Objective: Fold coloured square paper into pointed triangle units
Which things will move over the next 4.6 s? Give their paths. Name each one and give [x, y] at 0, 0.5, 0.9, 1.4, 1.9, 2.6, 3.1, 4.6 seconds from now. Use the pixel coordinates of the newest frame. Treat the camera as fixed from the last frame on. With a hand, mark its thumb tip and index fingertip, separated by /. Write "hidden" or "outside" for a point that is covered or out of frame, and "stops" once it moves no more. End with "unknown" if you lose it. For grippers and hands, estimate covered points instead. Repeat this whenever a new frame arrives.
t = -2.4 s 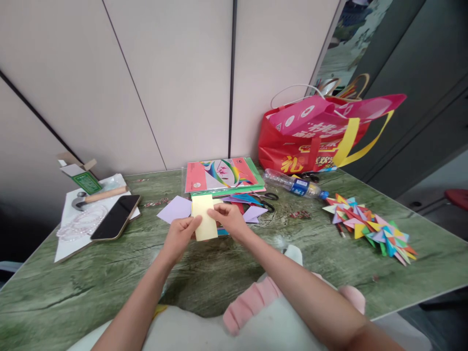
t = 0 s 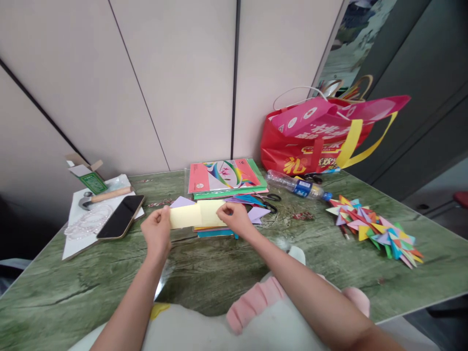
pale yellow square paper: [196, 214] [201, 222] [201, 220] [207, 223] [201, 210] [206, 207] stops
left hand: [172, 208]/[174, 211] [194, 213]/[196, 214] [197, 211]/[201, 207] [207, 222]/[209, 221] [198, 213]/[199, 210] [199, 213]/[202, 207] [203, 217]/[204, 206] [207, 221]/[210, 210]
right hand: [219, 214]/[217, 217] [204, 235]/[202, 218] [208, 218]/[207, 218] [213, 212]/[211, 210] [198, 237]/[198, 232] [210, 215]/[210, 217] [210, 215]/[213, 216] [210, 216]/[216, 211]

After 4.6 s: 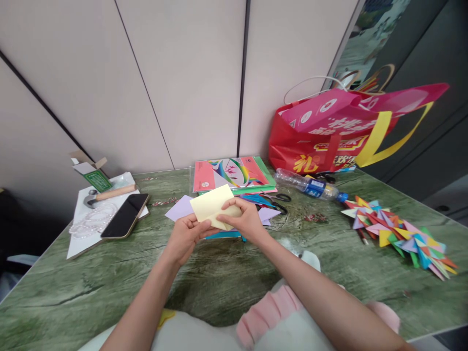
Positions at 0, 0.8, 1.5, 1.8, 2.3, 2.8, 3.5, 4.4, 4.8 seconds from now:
pale yellow square paper: [215, 208] [212, 210] [213, 209] [207, 204] [212, 205] [218, 207] [212, 210] [210, 212] [216, 222]
left hand: [214, 222]/[217, 211] [215, 228]/[220, 219] [217, 226]/[219, 219] [211, 218]/[212, 212] [216, 220]/[217, 216] [216, 220]/[220, 219] [213, 220]/[213, 216] [203, 215]/[201, 224] [206, 215]/[204, 224]
right hand: [217, 217]/[223, 211] [217, 221]/[223, 214] [217, 220]/[222, 212] [214, 221]/[226, 193] [213, 222]/[234, 189] [216, 220]/[234, 190] [233, 202]/[242, 184] [218, 219]/[225, 196] [221, 214]/[219, 210]

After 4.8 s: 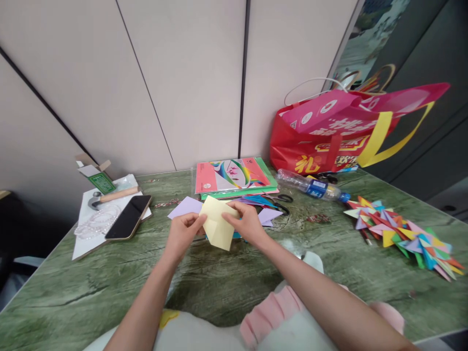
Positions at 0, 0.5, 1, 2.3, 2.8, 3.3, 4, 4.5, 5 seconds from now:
pale yellow square paper: [219, 222] [217, 228] [216, 227] [212, 230] [214, 233] [213, 234] [216, 235] [216, 238] [218, 239]
left hand: [208, 216]/[207, 225] [208, 215]/[207, 223] [212, 218]/[211, 226] [207, 220]/[209, 225] [212, 219]/[213, 223] [212, 218]/[213, 220] [217, 222]/[217, 222] [218, 223]/[219, 223] [220, 229]/[218, 226]
right hand: [224, 215]/[222, 210] [221, 219]/[215, 215] [222, 214]/[218, 201] [222, 209]/[213, 204] [219, 217]/[211, 208] [216, 220]/[207, 218] [219, 229]/[222, 219] [219, 233]/[222, 221] [219, 233]/[222, 223]

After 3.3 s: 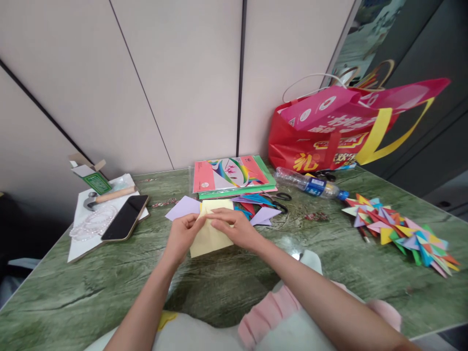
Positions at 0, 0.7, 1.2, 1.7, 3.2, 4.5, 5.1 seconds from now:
pale yellow square paper: [211, 235] [213, 236] [214, 239] [215, 240] stops
left hand: [209, 218]/[210, 220] [215, 222]/[215, 222] [215, 223]/[216, 223] [218, 230]/[216, 226] [218, 233]/[214, 232] stops
right hand: [213, 221]/[204, 218] [216, 229]/[220, 219] [216, 234]/[220, 221] [216, 234]/[219, 223] [218, 240]/[215, 229] [214, 221]/[213, 223] [213, 223]/[213, 220]

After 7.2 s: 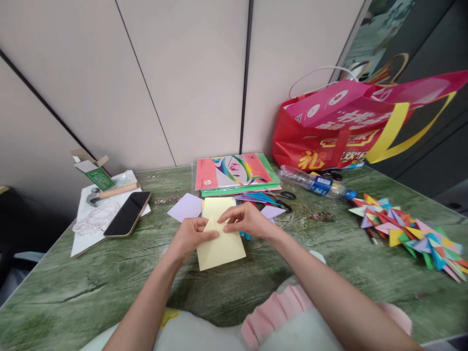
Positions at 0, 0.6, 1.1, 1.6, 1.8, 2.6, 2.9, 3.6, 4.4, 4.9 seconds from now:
left hand: [223, 234]/[220, 229] [224, 232]/[221, 232] [223, 231]/[221, 233] [224, 231]/[220, 233] [222, 230]/[219, 229] [226, 230]/[221, 230] [226, 230]/[220, 232] [229, 232]/[223, 235] [230, 237]/[223, 239] [222, 225]/[221, 229]
right hand: [222, 231]/[218, 223] [222, 232]/[219, 225] [222, 233]/[223, 220] [222, 234]/[223, 221] [222, 229]/[223, 222] [220, 222]/[220, 222] [219, 220]/[222, 223] [217, 217]/[222, 225] [216, 218]/[222, 226] [217, 222]/[221, 222]

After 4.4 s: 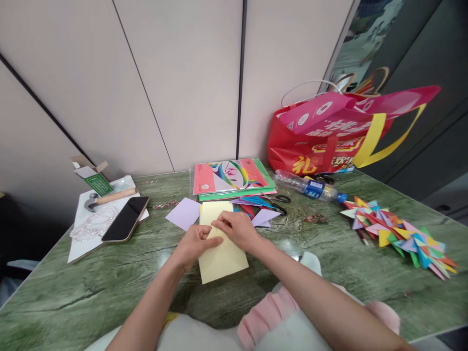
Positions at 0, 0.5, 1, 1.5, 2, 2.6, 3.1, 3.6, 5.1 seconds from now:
pale yellow square paper: [222, 252] [218, 245] [216, 241] [214, 242] [211, 234] [213, 237] [215, 229] [214, 223] [213, 208]
left hand: [227, 239]/[220, 242] [219, 229]/[218, 232] [218, 226]/[218, 229] [214, 224]/[213, 227] [209, 220]/[207, 220] [213, 222]/[214, 222] [212, 221]/[209, 216] [208, 220]/[206, 214] [208, 220]/[207, 215]
right hand: [214, 222]/[220, 229] [215, 225]/[218, 226] [219, 227]/[213, 222] [216, 227]/[212, 221] [222, 220]/[216, 219] [221, 219]/[217, 218] [219, 221]/[218, 219] [222, 221]/[218, 222] [216, 220]/[216, 219]

